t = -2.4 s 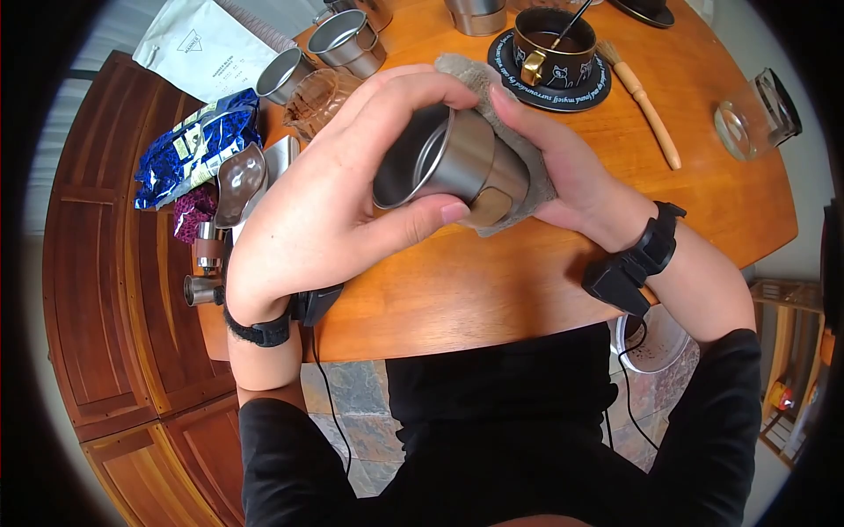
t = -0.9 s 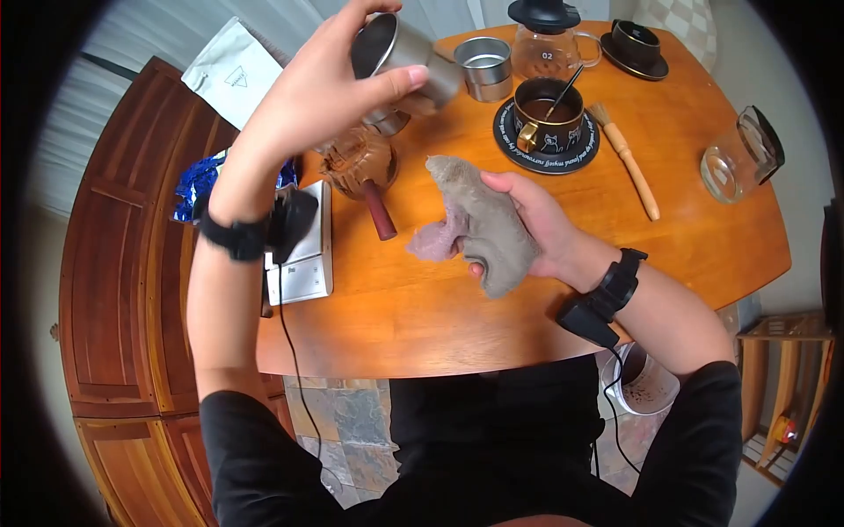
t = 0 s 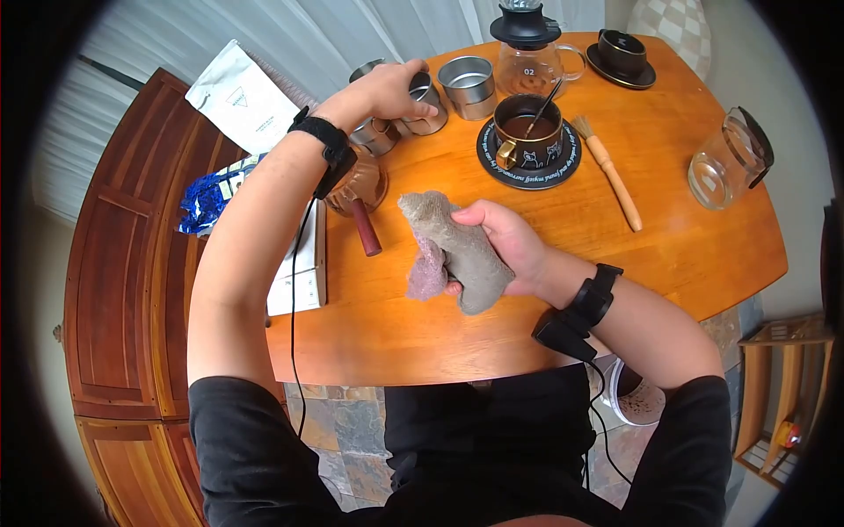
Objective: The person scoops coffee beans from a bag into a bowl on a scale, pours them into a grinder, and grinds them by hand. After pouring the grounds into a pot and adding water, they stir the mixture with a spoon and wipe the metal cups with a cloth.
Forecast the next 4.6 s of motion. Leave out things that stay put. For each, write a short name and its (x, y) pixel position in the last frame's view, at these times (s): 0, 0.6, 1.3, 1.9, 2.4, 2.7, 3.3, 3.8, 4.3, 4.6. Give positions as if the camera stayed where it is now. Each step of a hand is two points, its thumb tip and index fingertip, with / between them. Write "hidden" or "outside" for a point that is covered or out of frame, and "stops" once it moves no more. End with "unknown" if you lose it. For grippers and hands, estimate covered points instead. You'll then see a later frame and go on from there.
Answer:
steel cup with folding handle: (376, 132) (376, 132) (356, 117) (378, 226) (390, 225) (399, 234) (396, 224) (394, 227) (408, 224) (411, 234)
grey and pink cloth: (455, 250) (457, 250) (456, 225) (477, 185) (448, 225) (463, 232) (463, 237) (481, 233) (487, 221) (465, 244)
left hand: (431, 112)/(422, 70) (412, 108)/(406, 60) (355, 127)/(358, 80) (382, 261)/(371, 138) (408, 250)/(398, 154) (414, 260)/(403, 162) (395, 251)/(403, 153) (388, 248)/(394, 140) (416, 243)/(414, 154) (419, 258)/(433, 177)
right hand: (453, 212)/(421, 235) (459, 207)/(424, 226) (466, 184)/(437, 200) (491, 150)/(438, 156) (455, 184)/(416, 176) (456, 186)/(413, 189) (452, 206)/(415, 181) (478, 179)/(420, 193) (472, 166)/(428, 177) (445, 193)/(414, 201)

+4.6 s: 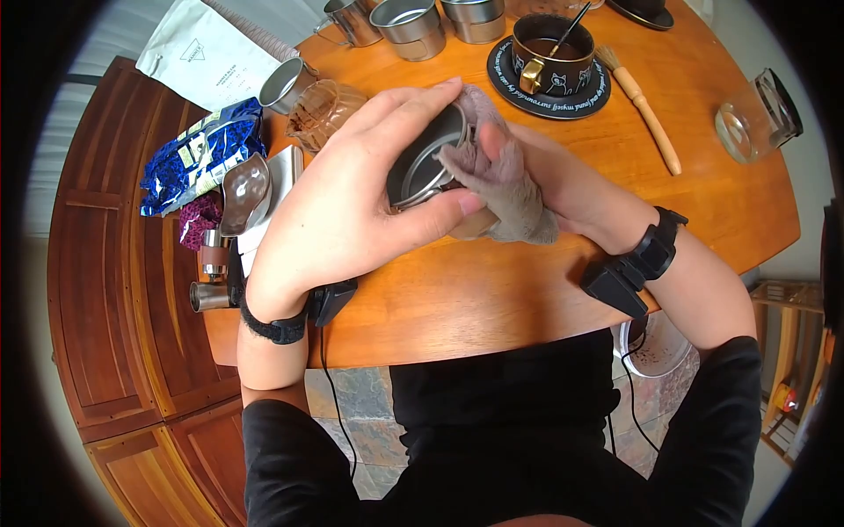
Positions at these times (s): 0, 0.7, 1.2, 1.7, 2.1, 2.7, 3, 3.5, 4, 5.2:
steel cup with folding handle: (442, 165) (468, 173) (473, 174) (487, 171) (495, 179) (478, 175) (478, 195) (268, 4) (342, 33) (346, 49)
grey and pink cloth: (504, 182) (538, 164) (544, 157) (550, 149) (555, 146) (552, 156) (545, 162) (503, 178) (490, 187) (463, 190)
left hand: (445, 202)/(461, 88) (454, 234)/(476, 95) (443, 227)/(468, 138) (448, 208)/(430, 180) (474, 235)/(437, 200) (469, 249)/(482, 129) (456, 249)/(496, 113) (309, 53)/outside (340, 51)/outside (309, 86)/(284, 49)
right hand: (480, 110)/(425, 128) (516, 81)/(450, 117) (517, 86)/(455, 117) (509, 87)/(473, 110) (505, 85)/(465, 116) (521, 85)/(467, 111) (488, 108)/(452, 128) (470, 133)/(456, 156) (489, 128)/(434, 154) (473, 188)/(446, 135)

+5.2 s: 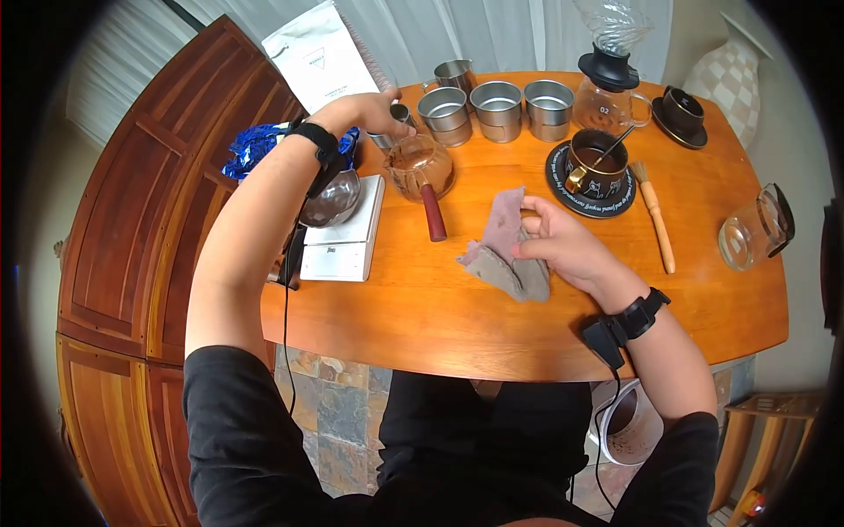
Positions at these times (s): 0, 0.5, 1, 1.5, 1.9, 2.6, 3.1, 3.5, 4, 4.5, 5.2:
steel cup with folding handle: (393, 125) (369, 93) (499, 213) (483, 234) (493, 245) (519, 251) (518, 252) (510, 259) (520, 235) (515, 244) (394, 107)
grey and pink cloth: (506, 250) (517, 234) (548, 196) (546, 230) (553, 228) (567, 208) (565, 210) (561, 206) (564, 215) (562, 222) (516, 244)
left hand: (411, 134)/(396, 94) (381, 116)/(360, 58) (481, 253)/(497, 144) (491, 259)/(478, 156) (509, 275)/(491, 170) (501, 313)/(534, 194) (495, 298)/(538, 210) (491, 289)/(545, 224) (497, 287)/(533, 187) (500, 292)/(540, 194) (393, 145)/(384, 59)
right hand: (515, 250)/(505, 208) (526, 221)/(516, 205) (569, 181)/(538, 166) (519, 230)/(502, 194) (526, 237)/(497, 222) (543, 201)/(501, 205) (554, 201)/(514, 201) (549, 208)/(506, 208) (555, 198)/(519, 187) (545, 195)/(508, 197) (517, 239)/(508, 253)

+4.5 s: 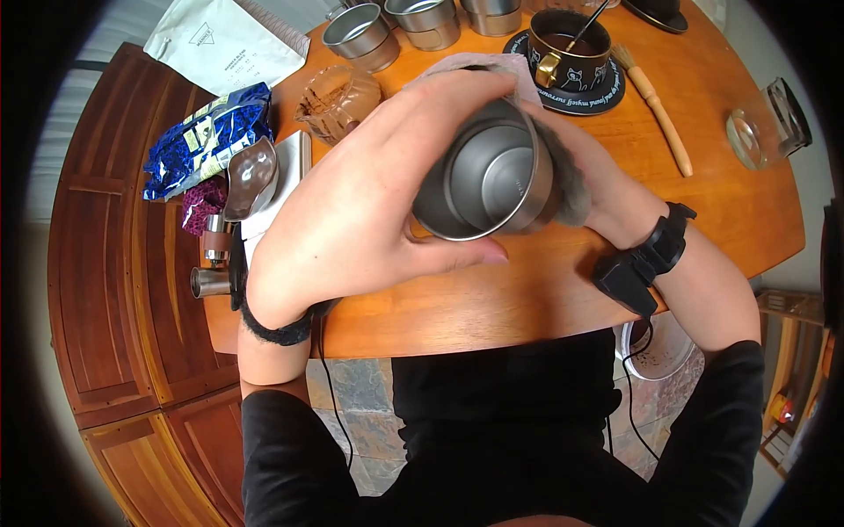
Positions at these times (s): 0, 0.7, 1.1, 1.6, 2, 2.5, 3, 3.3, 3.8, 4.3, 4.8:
steel cup with folding handle: (485, 171) (266, 38) (283, 66) (309, 66) (307, 63) (307, 74) stops
grey and pink cloth: (547, 125) (487, 170) (483, 173) (484, 188) (482, 216) (514, 230) (506, 209) (525, 187) (460, 199) (437, 167) (384, 268)
glass pot with wooden handle: (339, 104) (339, 104) (339, 104) (339, 104) (339, 104) (339, 104) (339, 104) (339, 104) (343, 124) stops
left hand: (479, 250)/(508, 83) (253, 86)/outside (279, 71)/(262, 30) (309, 77)/(297, 36) (302, 74)/(290, 23) (280, 165)/(290, 182) (339, 165)/(368, 162) (361, 178)/(393, 183) (356, 179)/(394, 188) (338, 172)/(373, 171) (325, 177)/(369, 179)
right hand: (514, 91)/(459, 106) (486, 163)/(479, 184) (490, 128)/(472, 194) (492, 129)/(447, 185) (490, 171)/(442, 181) (518, 220)/(501, 220) (528, 201)/(484, 166) (536, 167)/(504, 142) (509, 221)/(467, 169) (464, 194)/(431, 162) (445, 284)/(385, 271)

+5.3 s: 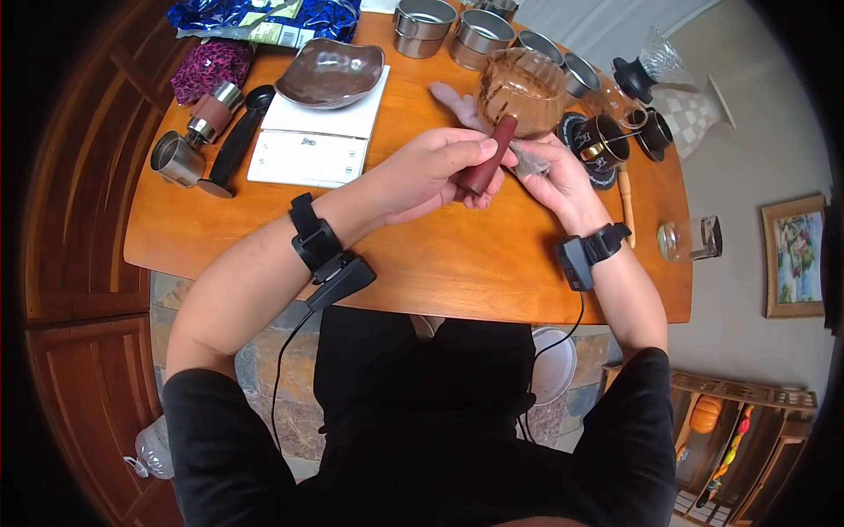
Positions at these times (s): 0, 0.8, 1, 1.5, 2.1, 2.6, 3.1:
grey and pink cloth: (491, 129) (514, 248) (518, 255) (430, 271) (227, 282) (174, 255) (177, 200)
glass pot with wooden handle: (522, 94) (481, 94) (480, 97) (467, 94) stops
small steel grinder catch cup: (177, 158) (177, 158) (177, 158) (177, 158) (177, 163) (138, 179) (125, 194)
left hand: (491, 140)/(510, 166) (474, 126)/(487, 146) (479, 133)/(489, 155) (385, 228)/(393, 206) (175, 172)/(163, 137) (133, 182)/(118, 155) (121, 198)/(108, 174)
right hand: (521, 145)/(507, 117) (549, 263)/(535, 241) (551, 276)/(528, 245) (467, 341)/(431, 283) (274, 333)/(232, 297) (185, 320)/(166, 270) (187, 236)/(192, 219)

